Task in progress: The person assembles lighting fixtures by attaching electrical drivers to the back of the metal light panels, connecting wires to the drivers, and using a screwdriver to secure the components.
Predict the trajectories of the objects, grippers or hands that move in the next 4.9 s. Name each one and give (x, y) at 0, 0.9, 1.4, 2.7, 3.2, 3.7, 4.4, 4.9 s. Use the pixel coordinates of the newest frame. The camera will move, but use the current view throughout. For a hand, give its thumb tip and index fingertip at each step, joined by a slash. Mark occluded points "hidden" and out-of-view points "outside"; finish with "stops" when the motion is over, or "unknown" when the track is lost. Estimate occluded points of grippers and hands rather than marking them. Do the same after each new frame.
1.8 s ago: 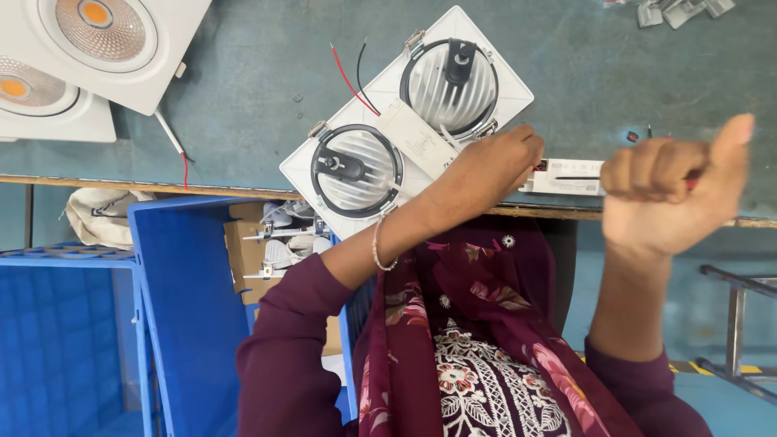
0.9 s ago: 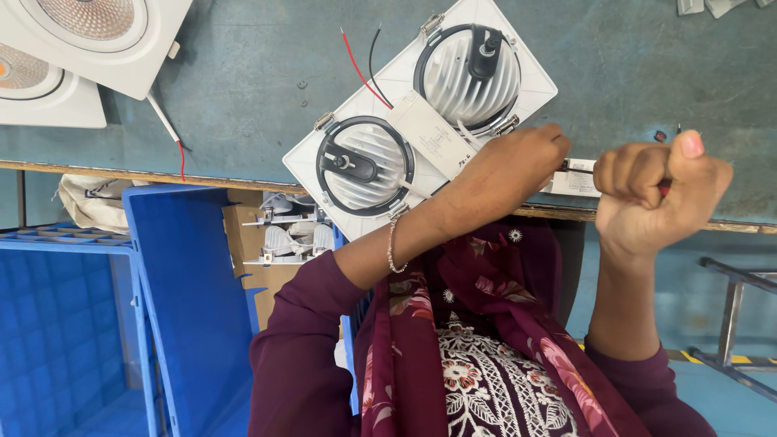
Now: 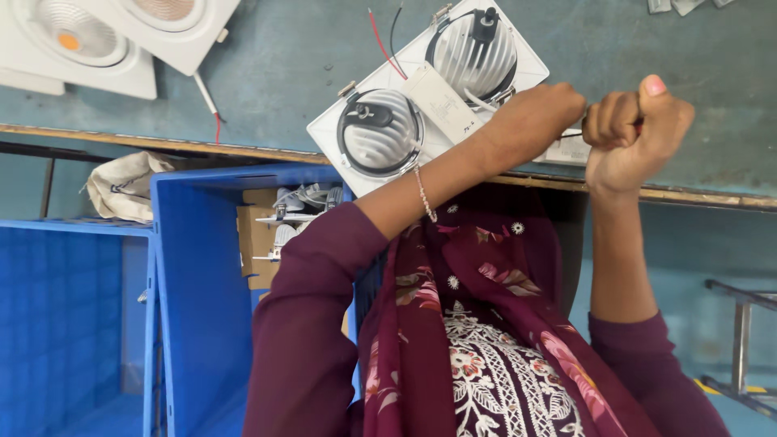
white LED driver box: (568, 148) (615, 153) (615, 153) (615, 153) (615, 153) (615, 153) (615, 153) (626, 127)
red-handled screwdriver: (607, 130) outside stops
small grey plastic terminal cover: hidden hidden hidden hidden hidden hidden (634, 93) (614, 108)
left hand: (567, 118)/(570, 112) (552, 134)/(550, 127) (544, 133)/(542, 133) (562, 163)/(574, 137) (569, 149)/(582, 124) (587, 142)/(603, 110) (566, 137)/(580, 110) (570, 139)/(585, 113)
right hand: (668, 81)/(643, 145) outside outside unknown

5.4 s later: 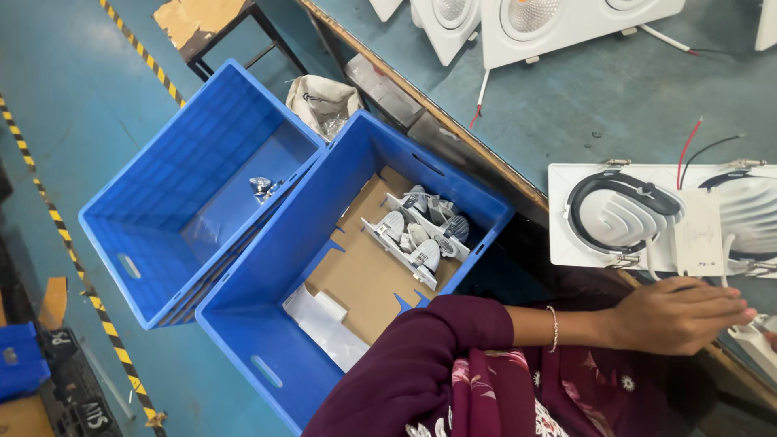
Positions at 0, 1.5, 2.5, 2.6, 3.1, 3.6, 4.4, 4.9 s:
white LED driver box: (755, 345) (776, 362) outside outside outside outside outside outside
left hand: (725, 322)/(754, 307) (721, 332)/(755, 319) (761, 357)/(773, 335) (760, 359)/(773, 338) (752, 351)/(765, 339) (749, 349)/(765, 338) (766, 358)/outside (662, 326)/(691, 292)

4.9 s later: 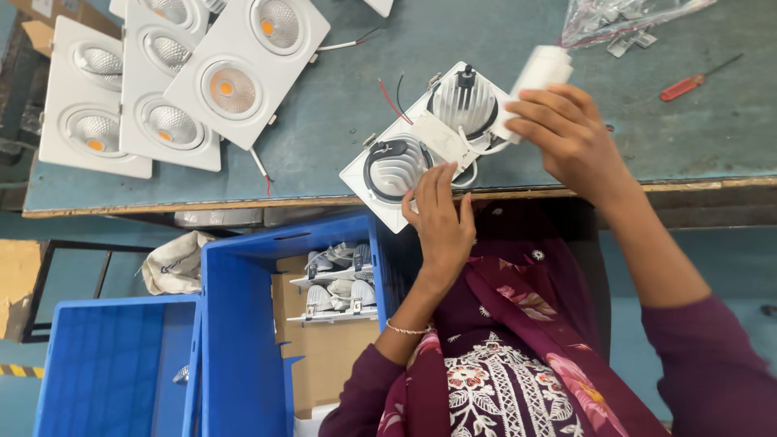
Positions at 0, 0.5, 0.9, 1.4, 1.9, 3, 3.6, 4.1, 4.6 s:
white twin-spot light fixture: (431, 143) (431, 143) (431, 143) (431, 143) (431, 143) (407, 130) (402, 131) (398, 111) (396, 107)
white LED driver box: (532, 92) (420, 117) (445, 121) (440, 121) (447, 120) (408, 110) (402, 106) (395, 87) (383, 67)
left hand: (471, 197)/(456, 165) (471, 187)/(458, 169) (481, 180)/(472, 167) (477, 176)/(464, 168) (472, 177)/(456, 181) (438, 163)/(433, 160) (421, 168)/(408, 165) (407, 143)/(406, 86) (402, 108)/(377, 92)
right hand: (535, 128)/(510, 123) (449, 154)/(411, 127) (477, 171)/(464, 131) (474, 164)/(474, 149) (473, 151)/(472, 148) (445, 156)/(437, 136) (432, 160)/(431, 144) (407, 141)/(400, 111) (519, 75)/(516, 65)

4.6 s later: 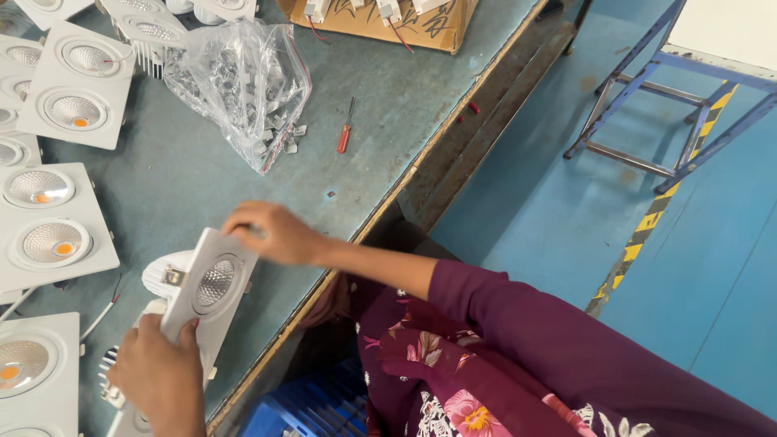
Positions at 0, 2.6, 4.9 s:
white twin-spot light fixture: (182, 334) outside hidden
left hand: (195, 323)/(163, 336) outside (206, 238)/(222, 252)
right hand: (239, 236)/(232, 232) (351, 211)/(350, 214) unknown

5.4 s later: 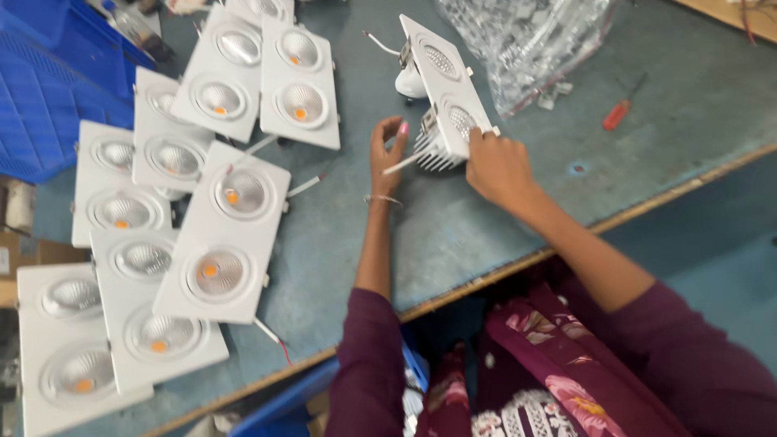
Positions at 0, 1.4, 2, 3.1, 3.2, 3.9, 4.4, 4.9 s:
white twin-spot light fixture: (444, 92) (461, 245) (488, 246) (462, 240) (463, 239) (467, 212) (466, 181) (466, 181)
left hand: (405, 128)/(398, 120) (424, 230)/(416, 217) (417, 251)/(374, 224) (402, 254)/(380, 241) (402, 261)/(381, 244) (401, 212)/(382, 198) (456, 189)/(448, 165) (460, 190)/(454, 180)
right hand: (475, 156)/(478, 140) (404, 303)/(397, 305) (444, 286)/(437, 289) (414, 291)/(407, 255) (414, 297)/(408, 260) (458, 212)/(446, 212) (449, 179)/(442, 175) (464, 177)/(454, 178)

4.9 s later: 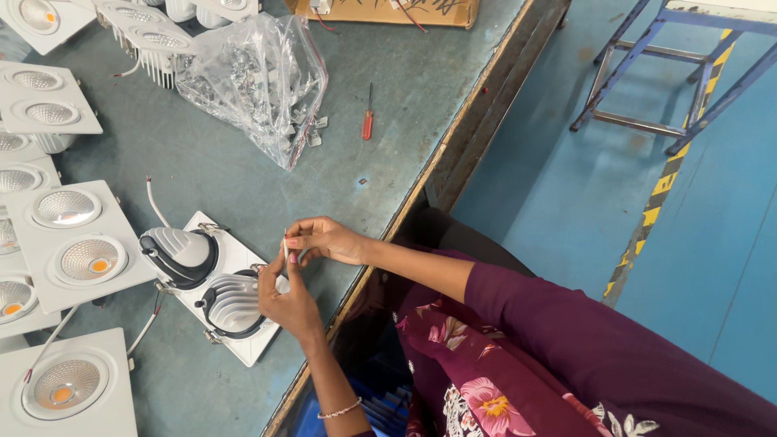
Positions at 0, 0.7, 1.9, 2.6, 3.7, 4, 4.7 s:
left hand: (292, 254)/(283, 249) (302, 252)/(295, 252) (304, 283)/(302, 284) (297, 286)/(300, 286) (319, 290)/(318, 291) (326, 288)/(323, 288) (327, 287)/(323, 286)
right hand: (293, 239)/(288, 243) (299, 247)/(298, 247) (310, 278)/(305, 277) (314, 283)/(317, 282) (320, 285)/(322, 284) (321, 283)/(326, 280) outside

